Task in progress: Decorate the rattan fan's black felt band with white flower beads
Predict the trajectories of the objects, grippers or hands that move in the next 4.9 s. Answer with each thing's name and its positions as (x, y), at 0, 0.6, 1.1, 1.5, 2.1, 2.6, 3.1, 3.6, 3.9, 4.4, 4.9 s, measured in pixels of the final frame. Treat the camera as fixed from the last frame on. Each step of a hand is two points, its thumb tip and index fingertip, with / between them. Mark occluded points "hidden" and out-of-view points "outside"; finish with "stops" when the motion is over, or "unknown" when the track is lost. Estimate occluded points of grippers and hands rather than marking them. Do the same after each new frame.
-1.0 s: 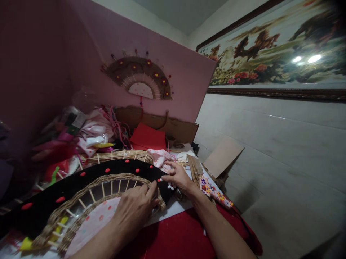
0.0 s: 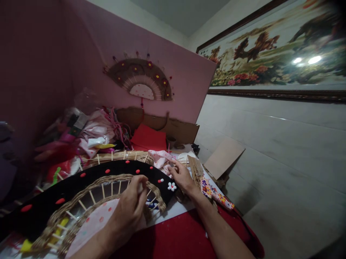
lump of white clay: hidden (149, 186) (151, 190) (147, 191) (146, 192) (147, 193) (147, 194) hidden hidden hidden hidden
left hand: (147, 188)/(149, 182) (151, 185)/(151, 179) (153, 188)/(149, 189) (154, 190)/(149, 192) (153, 191)/(148, 193) (153, 192)/(152, 187) (155, 192)/(156, 193) (149, 188)/(154, 185) (150, 187)/(154, 185) (151, 188)/(155, 188) (157, 195)/(157, 200)
right hand: (169, 166)/(168, 161) (165, 186)/(159, 180) (155, 195)/(151, 190) (156, 196)/(152, 195) (156, 193)/(152, 194) (157, 193)/(154, 193) (158, 194)/(152, 193) (164, 179)/(164, 179) (160, 188)/(157, 185) (158, 191)/(160, 193) (156, 197)/(155, 195)

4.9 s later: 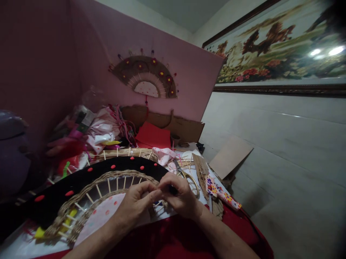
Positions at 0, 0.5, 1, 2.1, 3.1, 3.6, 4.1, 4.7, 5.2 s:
rattan fan with black felt band: (101, 191) (101, 191) (101, 191) (114, 176) (121, 172) stops
left hand: (161, 191)/(161, 196) (153, 187)/(154, 186) (158, 188)/(159, 184) (164, 180)/(167, 179) (170, 164)/(174, 167) (171, 163)/(175, 168) (176, 160)/(174, 159) (174, 161)/(176, 161) (170, 161)/(173, 163)
right hand: (160, 193)/(158, 191) (186, 158)/(186, 165) (177, 161)/(178, 166) (175, 163)/(175, 165) (178, 165)/(174, 161) (178, 160)/(173, 160) stops

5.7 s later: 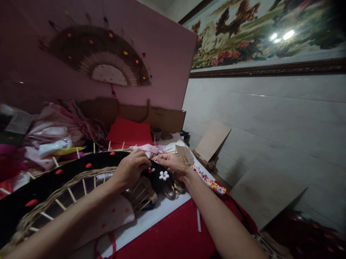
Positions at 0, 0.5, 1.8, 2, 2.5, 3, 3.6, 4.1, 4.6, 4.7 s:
left hand: (149, 163)/(150, 168) (149, 164)/(149, 168) (147, 169)/(153, 169) (147, 167)/(155, 166) (150, 170)/(153, 169) (149, 167)/(153, 167) (145, 169)/(155, 170) (149, 174)/(155, 173) (146, 169)/(151, 170) (147, 170)/(150, 171)

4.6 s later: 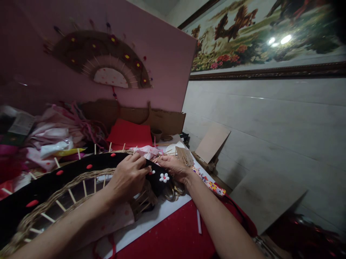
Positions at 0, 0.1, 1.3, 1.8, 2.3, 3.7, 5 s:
lump of white clay: hidden hidden (135, 155) (144, 175) (142, 184) (137, 185) (136, 186)
left hand: (147, 170)/(152, 171) (147, 172)/(151, 173) (139, 158)/(142, 152) (145, 176)/(144, 171) (145, 182)/(142, 182) (141, 184)/(140, 180) (143, 187)/(137, 188)
right hand: (157, 161)/(153, 163) (157, 160)/(153, 162) (155, 158)/(155, 164) (151, 175)/(148, 171) (145, 186)/(144, 186) (152, 174)/(153, 171) (144, 189)/(141, 190)

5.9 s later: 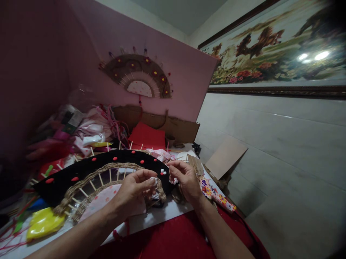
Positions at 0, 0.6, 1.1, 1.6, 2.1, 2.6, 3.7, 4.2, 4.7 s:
rattan fan with black felt band: (107, 179) (107, 179) (107, 179) (107, 179) (105, 181) (104, 181) (100, 181) stops
left hand: (157, 179)/(156, 175) (158, 181)/(159, 177) (161, 179)/(157, 186) (166, 190)/(160, 196) (166, 195)/(159, 199) stops
right hand: (172, 165)/(168, 165) (169, 169)/(170, 172) (161, 180)/(161, 174) (171, 162)/(167, 164) (161, 159)/(162, 162) (162, 156)/(162, 160) (174, 148)/(174, 150) (169, 170)/(165, 171) (204, 133)/(204, 135)

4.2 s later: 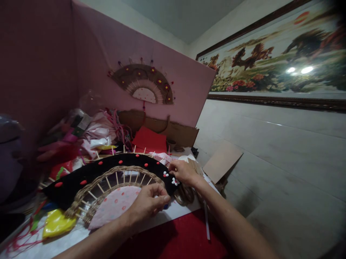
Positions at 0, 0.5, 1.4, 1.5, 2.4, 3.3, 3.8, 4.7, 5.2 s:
left hand: (173, 196)/(166, 199) (173, 195)/(165, 198) (172, 198)/(165, 199) (172, 197)/(166, 199) (162, 179)/(159, 178) (163, 181)/(160, 178) (165, 171)/(161, 167) (160, 171)/(163, 169) (159, 173)/(162, 175)
right hand: (172, 173)/(169, 173) (205, 139)/(205, 141) (154, 164)/(151, 164) (157, 160)/(155, 160) (191, 154)/(192, 159) (198, 157)/(197, 157) (175, 158)/(172, 164) stops

